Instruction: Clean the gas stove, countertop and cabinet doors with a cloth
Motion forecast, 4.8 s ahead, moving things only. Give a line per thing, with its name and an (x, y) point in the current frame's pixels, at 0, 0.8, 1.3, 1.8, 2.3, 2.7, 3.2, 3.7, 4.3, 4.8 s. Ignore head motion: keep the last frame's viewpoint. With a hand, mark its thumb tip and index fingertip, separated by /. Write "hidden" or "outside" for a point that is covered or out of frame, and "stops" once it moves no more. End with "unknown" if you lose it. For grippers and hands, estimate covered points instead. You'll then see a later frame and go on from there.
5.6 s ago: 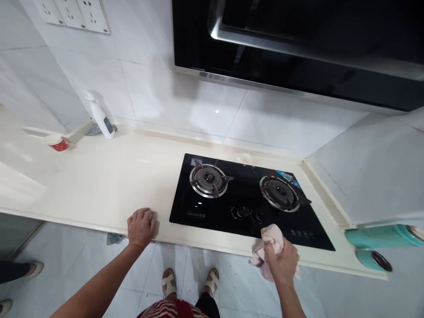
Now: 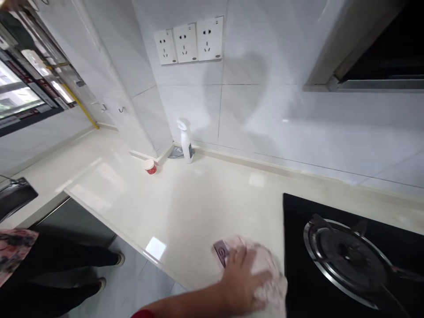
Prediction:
pale pink cloth: (257, 269) (164, 193) (169, 240) (224, 274) outside outside (234, 310) outside (291, 280) (310, 306)
left hand: (266, 308)/(265, 276) (171, 194)/(165, 185) (177, 249)/(175, 230) (238, 301)/(236, 272) outside unknown

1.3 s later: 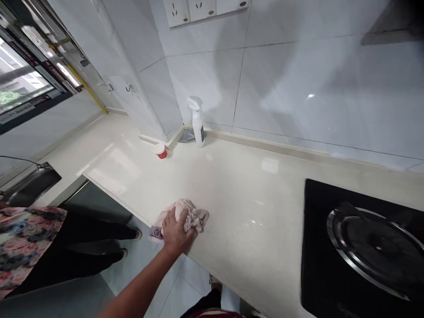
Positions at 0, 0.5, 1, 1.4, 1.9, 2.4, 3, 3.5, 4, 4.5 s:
pale pink cloth: (182, 220) (236, 253) outside outside (246, 284) outside (311, 264) (329, 288) (296, 278) outside
left hand: (190, 228)/(187, 212) (250, 277)/(249, 252) outside unknown

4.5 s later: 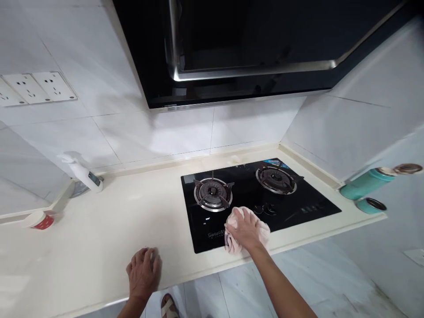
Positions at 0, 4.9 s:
pale pink cloth: (246, 230) (172, 185)
right hand: (230, 223)/(235, 210) (166, 190)/(166, 182)

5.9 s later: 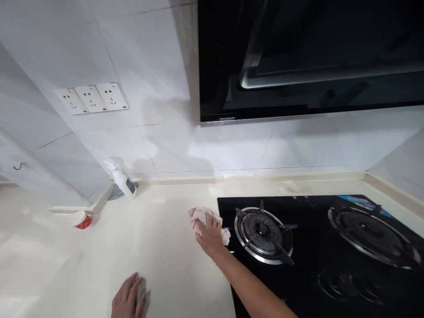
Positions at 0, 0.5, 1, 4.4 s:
pale pink cloth: (207, 223) (218, 299) outside hidden
right hand: (193, 252)/(195, 241) (226, 317)/(222, 299) outside unknown

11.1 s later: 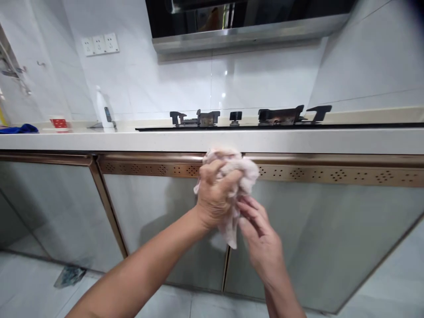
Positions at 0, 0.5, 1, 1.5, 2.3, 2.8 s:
pale pink cloth: hidden hidden (144, 179) (239, 171) (113, 174) (112, 198)
right hand: (240, 217)/(236, 206) (272, 215)/(276, 214) (252, 209)/(249, 203) (235, 192)/(241, 178) (118, 178)/(110, 174) (115, 196)/(107, 197)

